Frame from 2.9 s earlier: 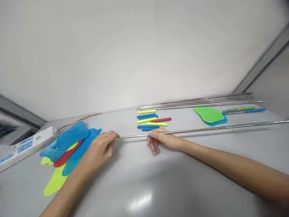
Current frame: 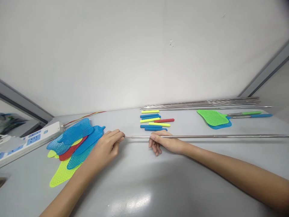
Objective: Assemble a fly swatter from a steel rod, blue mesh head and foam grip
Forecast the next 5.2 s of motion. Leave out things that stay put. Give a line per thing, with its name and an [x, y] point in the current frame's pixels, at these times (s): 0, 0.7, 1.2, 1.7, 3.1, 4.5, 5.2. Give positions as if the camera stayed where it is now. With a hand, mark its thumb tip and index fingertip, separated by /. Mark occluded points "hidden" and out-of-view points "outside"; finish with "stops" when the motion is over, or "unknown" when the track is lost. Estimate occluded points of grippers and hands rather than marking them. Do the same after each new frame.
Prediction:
left hand: [118, 139]/[124, 143] [119, 139]/[124, 142] [120, 139]/[124, 143] [121, 139]/[124, 143] [123, 141]/[126, 146] [124, 141]/[128, 147] [125, 141]/[127, 147]

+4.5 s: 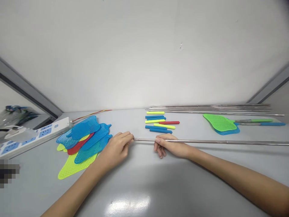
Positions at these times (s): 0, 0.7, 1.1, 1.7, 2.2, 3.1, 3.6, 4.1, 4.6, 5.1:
telescopic steel rod: [211, 142] [212, 141] [213, 140] [214, 141] [213, 141] [213, 142] [212, 142] [212, 144] [214, 146] [214, 148]
right hand: [156, 139]/[156, 152] [156, 138]/[157, 151] [156, 138]/[157, 152] [156, 139]/[157, 152] [155, 139]/[156, 153] [155, 140]/[155, 153] [155, 140]/[156, 153] [155, 142]/[155, 155] [154, 143]/[154, 157] [154, 143]/[154, 157]

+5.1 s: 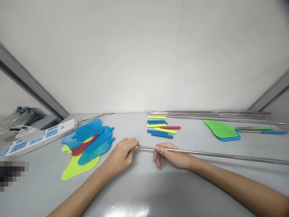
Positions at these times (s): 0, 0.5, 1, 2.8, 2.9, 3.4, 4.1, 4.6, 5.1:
telescopic steel rod: [214, 155] [213, 156] [212, 160] [215, 159] [216, 160] [215, 161] [213, 158] [215, 155] [212, 152]
left hand: [134, 147]/[136, 154] [136, 147]/[135, 155] [135, 146]/[136, 154] [140, 144]/[142, 149] [140, 144]/[142, 148] [140, 144]/[142, 147] [140, 145]/[142, 149] [141, 146]/[142, 152] [140, 150]/[138, 160]

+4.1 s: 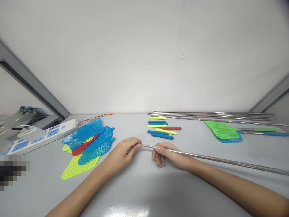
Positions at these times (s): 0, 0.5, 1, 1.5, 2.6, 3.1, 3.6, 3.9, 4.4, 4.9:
left hand: [140, 145]/[142, 150] [141, 146]/[142, 152] [140, 151]/[138, 160] [140, 149]/[139, 158] [139, 147]/[140, 156] [139, 148]/[139, 156] [139, 149]/[139, 158] [139, 149]/[140, 157] [140, 150]/[139, 158] [141, 153]/[139, 162]
right hand: [156, 147]/[154, 161] [156, 148]/[154, 162] [155, 151]/[154, 165] [155, 150]/[154, 165] [154, 152]/[153, 165] [154, 151]/[153, 165] [155, 151]/[154, 165] [154, 152]/[153, 166] [155, 152]/[152, 167] [155, 154]/[149, 167]

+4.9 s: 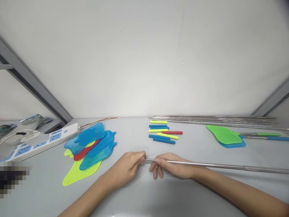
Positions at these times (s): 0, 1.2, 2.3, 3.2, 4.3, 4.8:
telescopic steel rod: [217, 166] [215, 155] [215, 147] stops
left hand: [143, 158]/[141, 167] [143, 149]/[139, 159] [141, 147]/[137, 156] [141, 147]/[141, 153] [142, 148]/[138, 150] [142, 148]/[137, 148]
right hand: [157, 159]/[151, 173] [161, 146]/[165, 160] [175, 136]/[178, 153] [173, 135]/[176, 150] stops

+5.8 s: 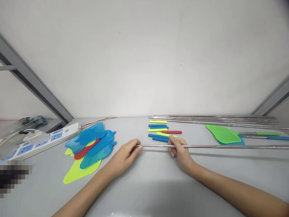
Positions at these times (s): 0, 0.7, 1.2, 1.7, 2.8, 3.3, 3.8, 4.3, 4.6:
telescopic steel rod: [213, 146] [210, 151] [208, 153] [207, 153] [211, 154] [210, 153] [211, 151] stops
left hand: [141, 147]/[139, 152] [139, 151]/[136, 159] [140, 152]/[136, 161] [143, 154]/[137, 164] [145, 156]/[139, 167] [144, 155]/[138, 166] [147, 159]/[139, 171] [147, 161]/[139, 171] [146, 156]/[139, 166]
right hand: [170, 136]/[171, 150] [166, 141]/[162, 160] [167, 143]/[164, 162] [167, 144]/[167, 165] [164, 146]/[164, 166] [164, 146]/[163, 166] [165, 148]/[160, 166] [165, 148]/[159, 167] [164, 147]/[159, 163]

